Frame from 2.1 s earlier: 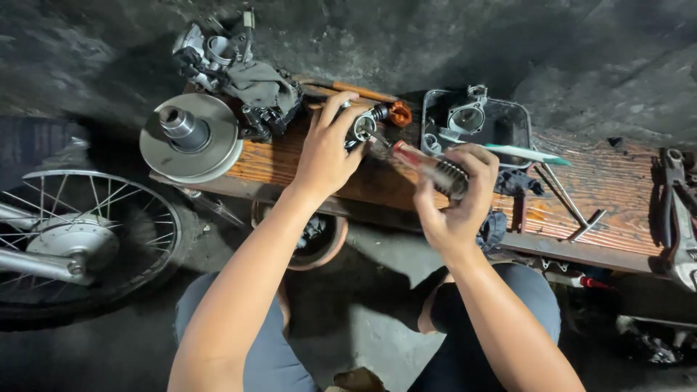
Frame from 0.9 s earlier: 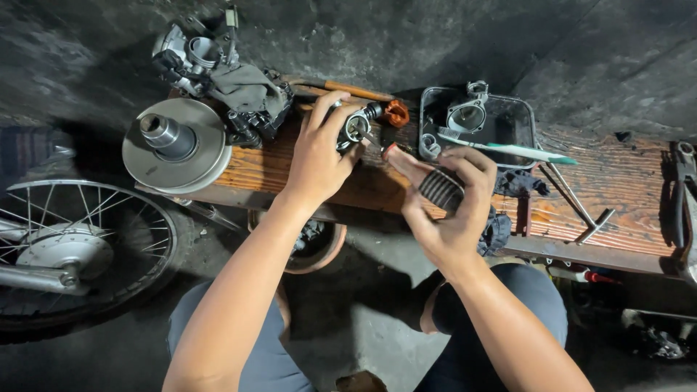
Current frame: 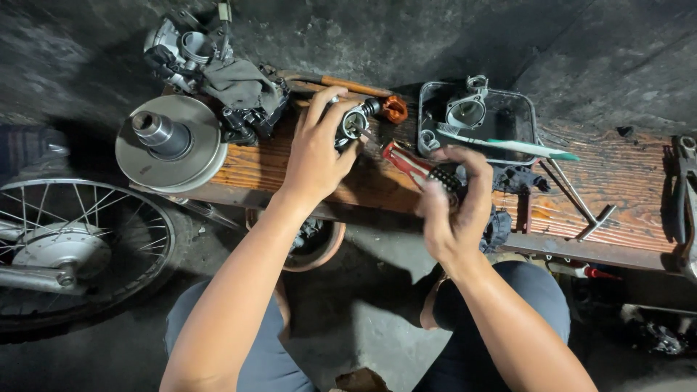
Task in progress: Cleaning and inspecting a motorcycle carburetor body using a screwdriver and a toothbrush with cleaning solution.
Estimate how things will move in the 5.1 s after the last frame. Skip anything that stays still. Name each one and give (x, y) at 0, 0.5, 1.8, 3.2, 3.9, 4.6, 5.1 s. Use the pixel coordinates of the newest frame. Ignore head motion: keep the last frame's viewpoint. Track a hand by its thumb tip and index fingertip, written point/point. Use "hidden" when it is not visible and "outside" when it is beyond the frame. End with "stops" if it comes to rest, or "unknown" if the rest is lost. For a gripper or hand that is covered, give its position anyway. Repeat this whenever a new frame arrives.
screwdriver with stars-and-stripes handle: (415, 169) (414, 167) (413, 167) (403, 176) (399, 182) (400, 179) (405, 177)
left hand: (360, 142)/(362, 107) (361, 142)/(361, 107) (361, 142)/(357, 109) (336, 126)/(349, 106) (336, 127)/(351, 102) (332, 127)/(343, 104) (336, 128)/(348, 104)
right hand: (432, 184)/(448, 155) (442, 178)/(456, 150) (413, 176)/(448, 152) (407, 189)/(417, 166) (393, 193)/(410, 176) (396, 190)/(422, 168) (400, 190)/(431, 168)

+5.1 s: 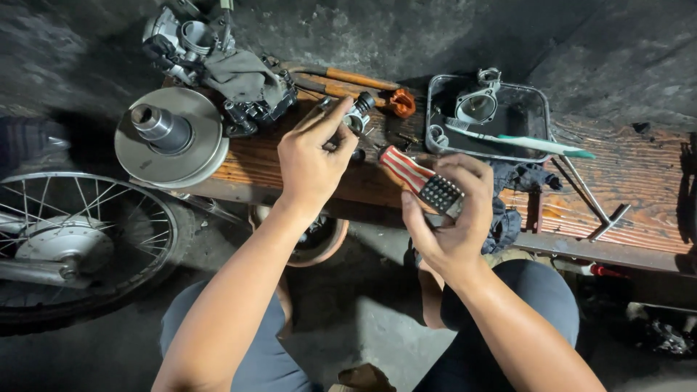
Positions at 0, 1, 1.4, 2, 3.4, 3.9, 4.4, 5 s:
screwdriver with stars-and-stripes handle: (413, 176) (414, 177) (409, 178) (418, 166) (458, 181) (458, 182) (462, 185) (462, 185)
left hand: (341, 124)/(354, 100) (343, 124)/(355, 98) (342, 124)/(353, 100) (342, 123)/(354, 98) (347, 124)/(361, 104) (354, 132)/(361, 105) stops
right hand: (407, 190)/(440, 167) (411, 190)/(438, 170) (424, 183)/(430, 168) (418, 174)/(448, 154) (457, 191)/(470, 174) (461, 192)/(464, 178) (412, 174)/(408, 167) (369, 141)/(353, 125)

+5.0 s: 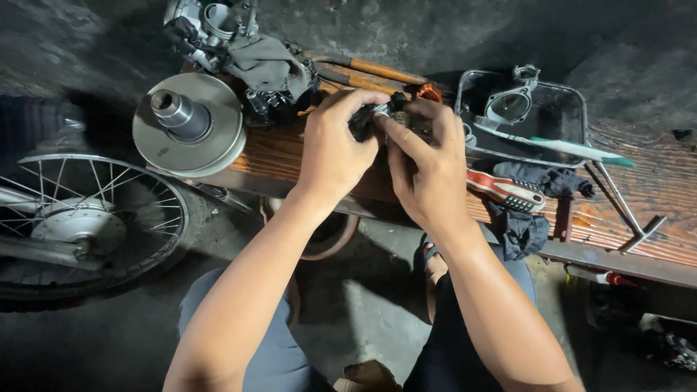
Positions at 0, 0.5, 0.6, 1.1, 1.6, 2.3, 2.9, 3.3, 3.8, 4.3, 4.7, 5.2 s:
small silver carburetor body with black spring: (376, 117) (371, 119) (371, 119) (366, 119) (376, 114) (378, 106) (378, 106) (378, 106) (382, 118) (385, 125) (380, 123) (374, 142)
left hand: (379, 125)/(391, 100) (376, 124)/(388, 105) (374, 123)/(388, 105) (370, 127)/(375, 107) (384, 124)/(380, 128) (391, 153)/(390, 165) (409, 154)/(408, 153) (421, 142)/(436, 117) (401, 132)/(388, 101) (391, 148)/(399, 129) (395, 154)/(383, 122) (398, 161)/(388, 123)
right hand: (397, 136)/(382, 119) (398, 141)/(376, 124) (397, 141)/(376, 123) (388, 143)/(376, 121) (397, 135)/(392, 129) (428, 150)/(422, 128) (456, 181)/(446, 174) (451, 183)/(448, 172) (441, 174)/(435, 167) (415, 159)/(435, 124) (411, 148)/(426, 113) (412, 143)/(421, 121)

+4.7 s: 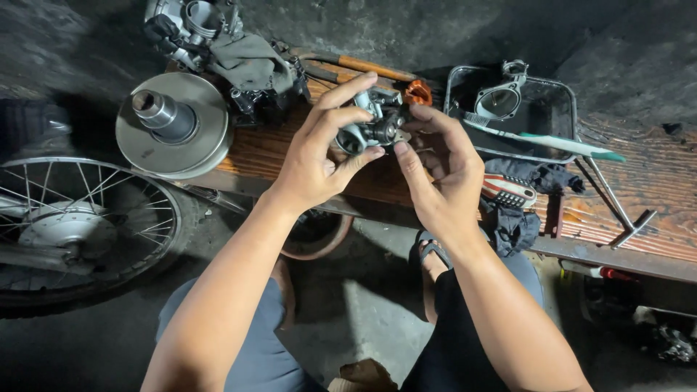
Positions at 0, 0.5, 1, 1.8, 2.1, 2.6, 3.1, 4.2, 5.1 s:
small silver carburetor body with black spring: (368, 120) (362, 139) (381, 166) (366, 133) (368, 133) (357, 123) (353, 119) (380, 109) (381, 110)
left hand: (383, 151)/(370, 119) (387, 158)/(375, 120) (394, 187)/(399, 148) (388, 154)/(383, 118) (381, 150)/(386, 112) (381, 141)/(356, 77) (379, 128)/(365, 104) (414, 114)/(406, 90) (414, 116)/(407, 91)
right hand: (400, 145)/(414, 109) (400, 140)/(409, 117) (415, 148)/(405, 136) (385, 146)/(404, 100) (392, 140)/(408, 88) (390, 124)/(408, 81) (365, 145)/(361, 89) (403, 119)/(399, 75) (395, 116)/(398, 92)

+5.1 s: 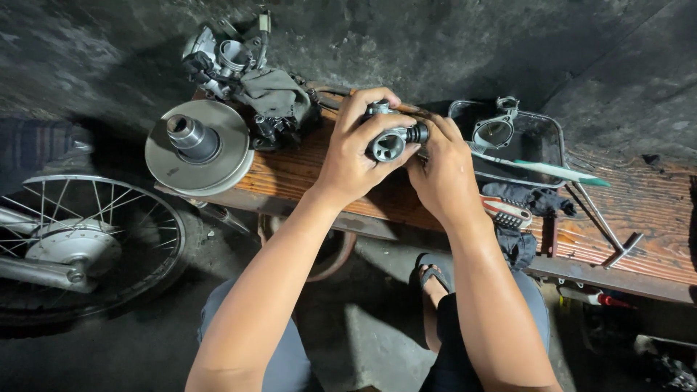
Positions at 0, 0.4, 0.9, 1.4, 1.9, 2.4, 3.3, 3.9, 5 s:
small silver carburetor body with black spring: (390, 137) (383, 133) (395, 140) (401, 147) (400, 147) (400, 135) (413, 125) (418, 133) (388, 116)
left hand: (420, 143)/(414, 121) (418, 138)/(408, 113) (426, 149)/(422, 124) (423, 152)/(426, 131) (423, 154)/(423, 135) (419, 153)/(393, 105) (389, 140)/(395, 142) (429, 143)/(414, 118) (410, 144)/(379, 91)
right hand: (402, 143)/(405, 122) (438, 120)/(423, 106) (436, 120)/(407, 118) (436, 129)/(417, 125) (427, 124)/(406, 101) (435, 112)/(404, 103) (434, 122)/(441, 94) (460, 115)/(423, 100) (417, 122)/(419, 100)

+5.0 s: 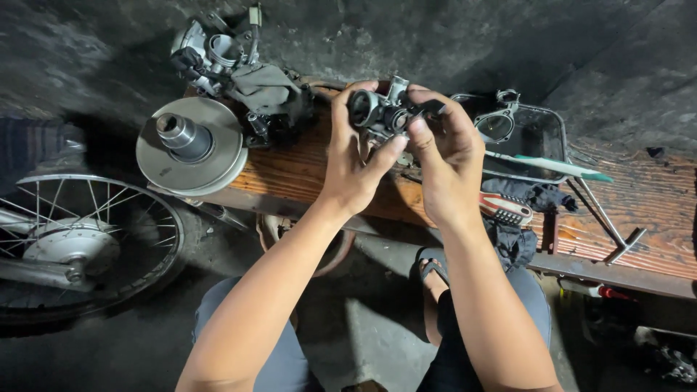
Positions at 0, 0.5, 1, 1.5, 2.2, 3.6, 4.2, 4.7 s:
small silver carburetor body with black spring: (383, 112) (366, 112) (363, 122) (367, 123) (365, 124) (366, 135) stops
left hand: (407, 141)/(374, 86) (387, 131)/(356, 90) (400, 140)/(353, 99) (405, 141)/(361, 101) (404, 140)/(361, 101) (398, 154)/(365, 112) (399, 155)/(367, 108) (398, 160)/(366, 113)
right hand: (414, 117)/(415, 95) (396, 122)/(398, 96) (371, 136)/(395, 101) (387, 133)/(397, 103) (387, 137)/(390, 106) (387, 129)/(376, 139) (387, 129)/(375, 133) (385, 134)/(378, 127)

